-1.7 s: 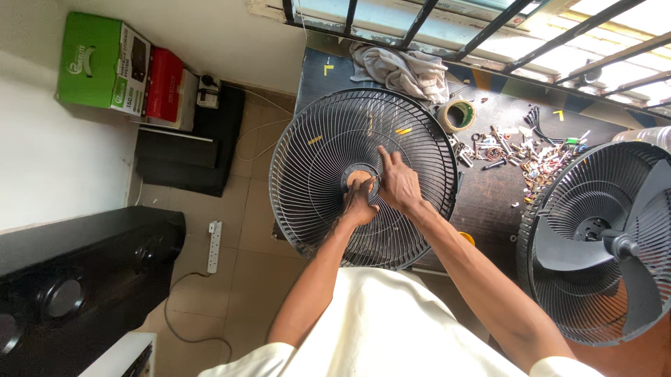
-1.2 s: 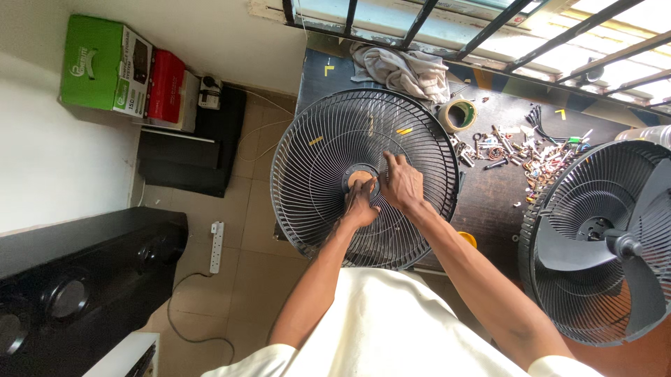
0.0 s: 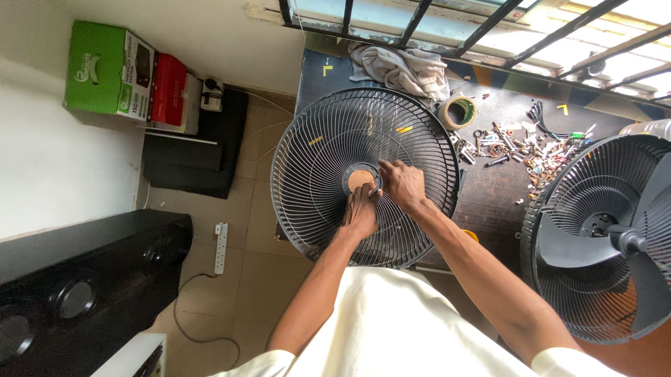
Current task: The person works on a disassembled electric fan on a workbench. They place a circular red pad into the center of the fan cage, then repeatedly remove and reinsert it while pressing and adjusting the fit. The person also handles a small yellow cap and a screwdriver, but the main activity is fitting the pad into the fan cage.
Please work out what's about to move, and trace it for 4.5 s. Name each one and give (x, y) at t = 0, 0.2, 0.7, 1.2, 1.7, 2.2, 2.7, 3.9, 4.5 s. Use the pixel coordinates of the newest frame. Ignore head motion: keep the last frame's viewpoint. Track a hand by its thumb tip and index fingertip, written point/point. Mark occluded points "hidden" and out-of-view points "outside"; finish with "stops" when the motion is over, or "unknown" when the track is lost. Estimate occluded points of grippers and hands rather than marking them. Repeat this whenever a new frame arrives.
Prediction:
small blue-handled screwdriver: (382, 186) (381, 185) (381, 186) (383, 184) (383, 183) (388, 181) (461, 218) (442, 206) (442, 206)
left hand: (371, 224)/(379, 192) (370, 223)/(379, 193) (370, 222)/(377, 193) (370, 222)/(379, 192) (369, 221)/(379, 190) (371, 225)/(378, 190) (378, 234)/(376, 190) (383, 238)/(381, 192) (384, 240)/(382, 195)
right hand: (380, 170)/(381, 160) (379, 170)/(383, 149) (381, 175)/(379, 148) (389, 179)/(384, 144) (385, 176)/(391, 144) (392, 173)/(395, 163) (466, 220)/(467, 225) (466, 249)/(468, 246) (467, 247)/(469, 247)

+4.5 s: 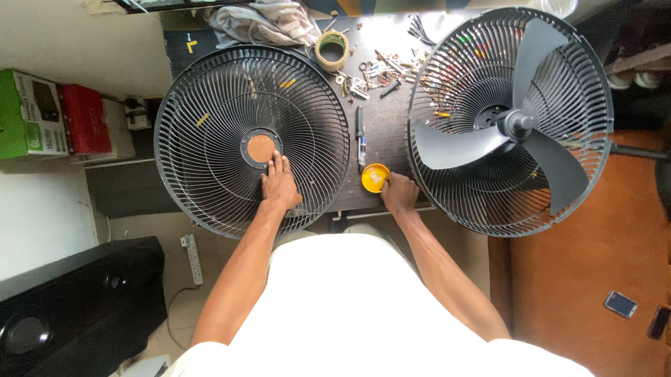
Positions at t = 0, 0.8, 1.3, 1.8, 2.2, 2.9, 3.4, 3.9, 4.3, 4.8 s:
small blue-handled screwdriver: (362, 151) (362, 151) (362, 151) hidden hidden hidden hidden hidden (357, 149) (278, 166)
small metal screw: hidden (261, 172) (240, 170) (233, 142) hidden hidden hidden hidden hidden hidden
left hand: (298, 199)/(282, 155) (258, 174)/(267, 176) (240, 172)/(248, 173) (237, 186)/(234, 171) (239, 192)/(237, 176) (240, 194)/(238, 174) (238, 193)/(240, 175) (252, 189)/(237, 171) (252, 192)/(242, 173) (247, 167)/(253, 167)
right hand: (384, 180)/(388, 180) (257, 170)/(260, 172) (229, 167)/(231, 169) (227, 141)/(232, 138) (228, 143)/(229, 140) (223, 143)/(227, 143) (222, 144)/(230, 144) (321, 125)/(325, 122) (352, 153)/(357, 149) (277, 163)/(273, 158)

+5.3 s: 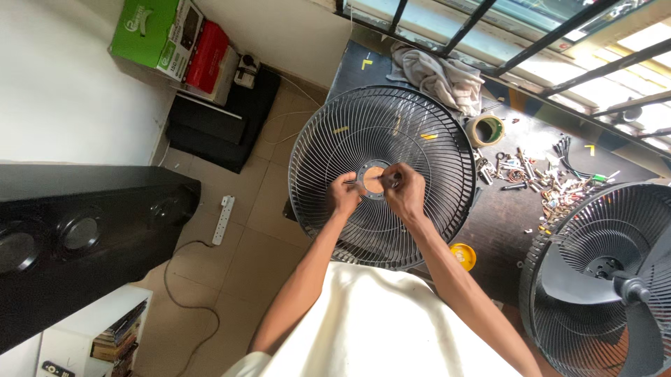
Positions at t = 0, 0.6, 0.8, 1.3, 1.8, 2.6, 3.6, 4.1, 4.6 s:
small blue-handled screwdriver: (389, 179) (381, 167) (381, 165) (380, 166) (376, 168) (370, 174) stops
left hand: (360, 185)/(356, 176) (362, 193)/(362, 167) (363, 194)/(362, 166) (364, 196)/(362, 166) (364, 196)/(363, 166) (366, 207)/(363, 173) (364, 229)/(372, 191) (357, 219)/(372, 190) (361, 215)/(372, 190)
right hand: (385, 179)/(386, 175) (381, 166)/(382, 161) (382, 165)/(382, 161) (382, 167)/(382, 162) (373, 163)/(379, 161) (374, 175)/(372, 143) (374, 170)/(377, 141) (370, 164)/(378, 158) (371, 165)/(373, 149)

